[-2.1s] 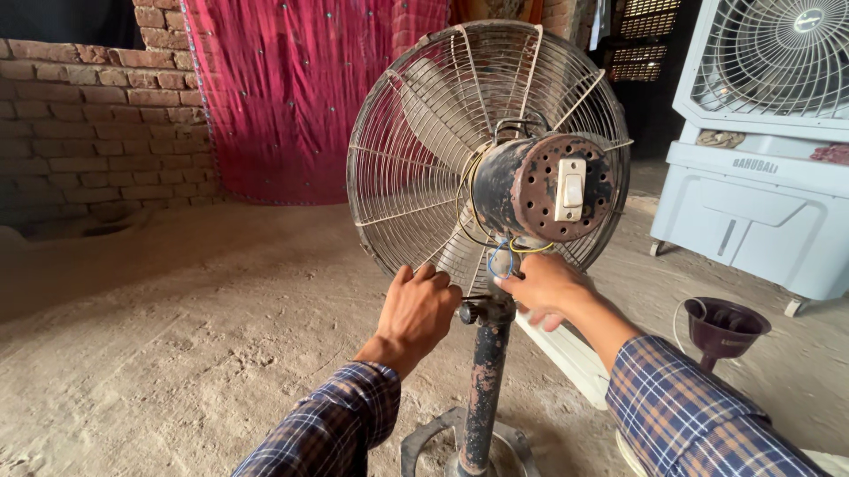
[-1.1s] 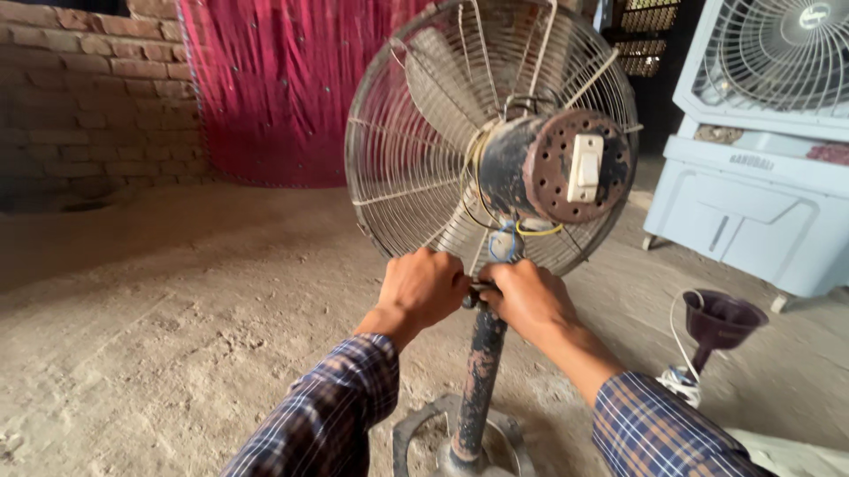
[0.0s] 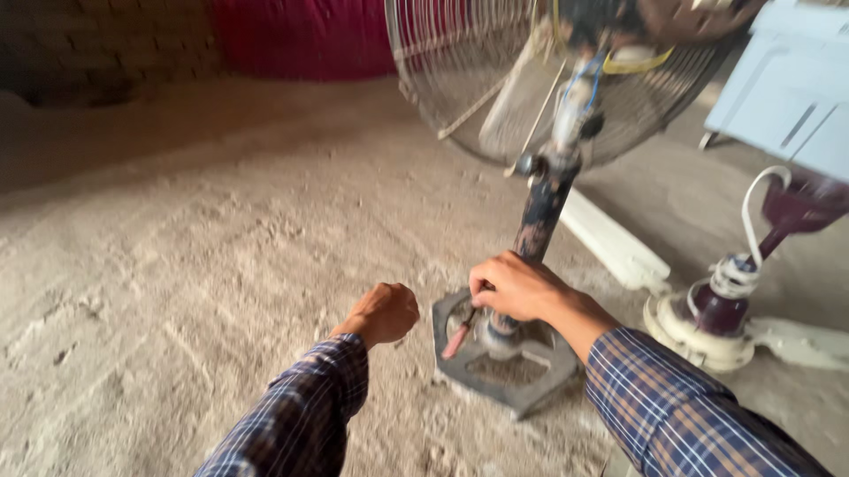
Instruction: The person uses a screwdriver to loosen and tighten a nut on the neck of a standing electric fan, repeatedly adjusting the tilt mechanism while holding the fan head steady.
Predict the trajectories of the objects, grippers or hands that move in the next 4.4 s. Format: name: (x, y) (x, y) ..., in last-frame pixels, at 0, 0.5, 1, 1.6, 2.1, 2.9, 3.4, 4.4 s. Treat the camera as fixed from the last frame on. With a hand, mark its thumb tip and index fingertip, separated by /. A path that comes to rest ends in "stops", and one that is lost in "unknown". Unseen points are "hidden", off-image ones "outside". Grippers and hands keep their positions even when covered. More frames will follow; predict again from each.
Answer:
red-handled screwdriver: (462, 331) (462, 353) (454, 361) (457, 367) (478, 346) hidden hidden hidden
left hand: (409, 315)/(406, 316) (439, 356)/(434, 351) (427, 387)/(421, 389) (429, 385)/(424, 390) (410, 348)/(404, 342) (540, 167)/(545, 163) (560, 135)/(557, 130) (563, 115)/(558, 115)
right hand: (480, 303)/(484, 296) (473, 329)/(467, 321) (462, 343)/(458, 337) (462, 347)/(459, 342) (479, 307)/(473, 304) (617, 154)/(633, 158) (596, 124)/(619, 131) (598, 101)/(619, 112)

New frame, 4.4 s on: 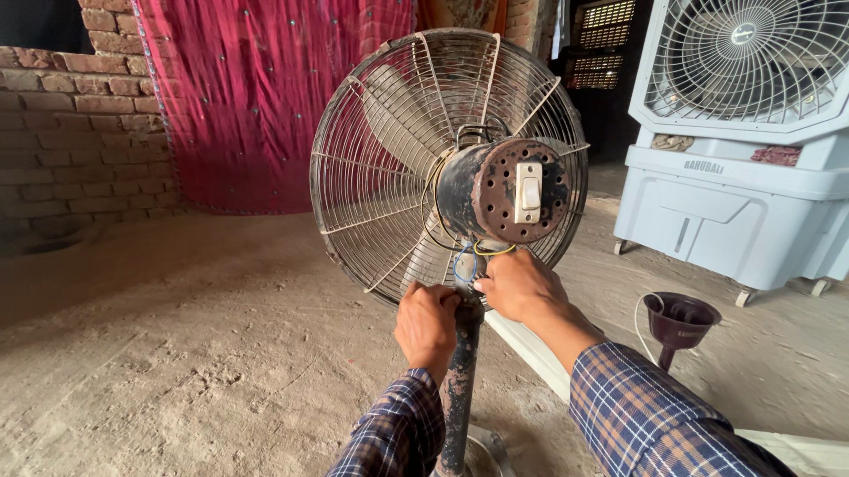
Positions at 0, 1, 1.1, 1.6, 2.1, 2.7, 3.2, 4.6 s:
left hand: (454, 296)/(452, 293) (450, 300)/(432, 274) (451, 301)/(431, 277) (455, 300)/(445, 293) (457, 298)/(451, 302) stops

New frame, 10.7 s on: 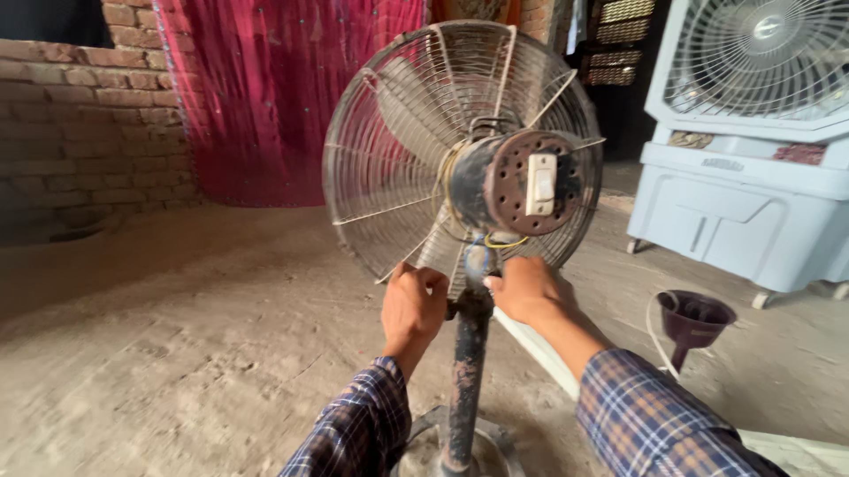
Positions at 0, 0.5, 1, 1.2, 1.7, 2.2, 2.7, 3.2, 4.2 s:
red-handled screwdriver: hidden (489, 321) (431, 299) stops
left hand: (441, 280)/(441, 282) (487, 332)/(482, 343) (422, 295)/(404, 295) (423, 294)/(407, 291) (422, 292)/(406, 289) (431, 295)/(418, 311) (425, 302)/(419, 297) (422, 293)/(416, 306) (428, 288)/(412, 310)
right hand: (489, 285)/(510, 284) (514, 276)/(510, 285) (473, 268)/(488, 261) (475, 269)/(486, 265) (481, 268)/(484, 268) (483, 270)/(487, 270) (482, 273)/(487, 279) (480, 272)/(485, 273) (479, 272)/(483, 269)

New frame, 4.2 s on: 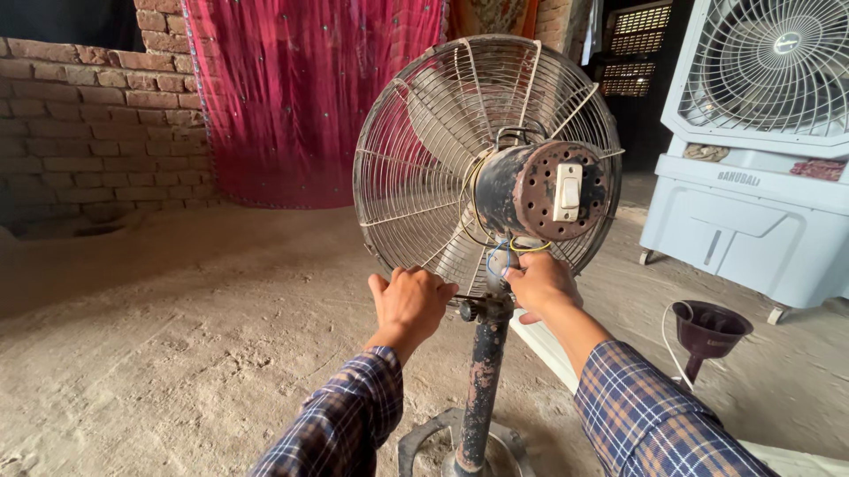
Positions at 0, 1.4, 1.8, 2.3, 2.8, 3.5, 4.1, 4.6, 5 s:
left hand: (454, 287)/(437, 308) (445, 288)/(436, 306) (450, 289)/(438, 309) (458, 289)/(450, 290) (453, 289)/(438, 312) (462, 302)/(454, 301) stops

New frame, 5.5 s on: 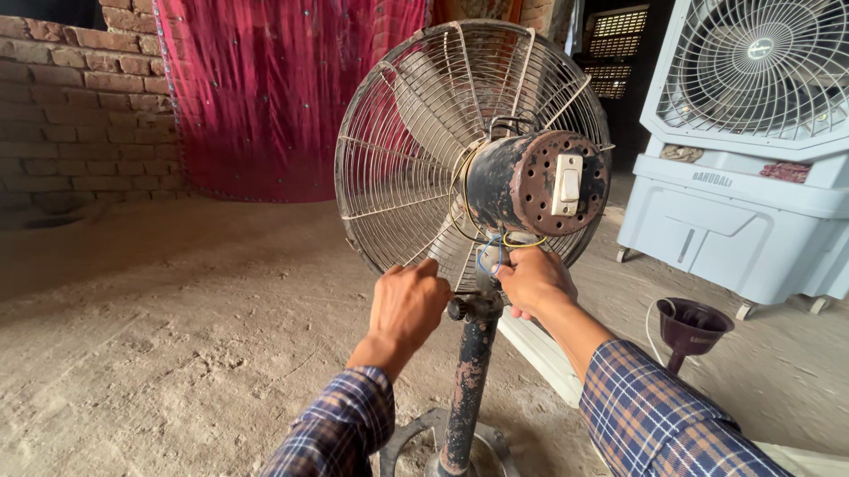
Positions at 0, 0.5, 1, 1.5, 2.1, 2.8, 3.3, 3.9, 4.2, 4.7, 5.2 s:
left hand: (442, 290)/(436, 299) (456, 301)/(441, 305) (443, 290)/(438, 297) (454, 300)/(449, 299) (449, 296)/(442, 295) (445, 284)/(440, 282) (444, 289)/(436, 285) (443, 287)/(434, 281) (432, 287)/(418, 298) (426, 292)/(432, 286) (443, 296)/(437, 309)

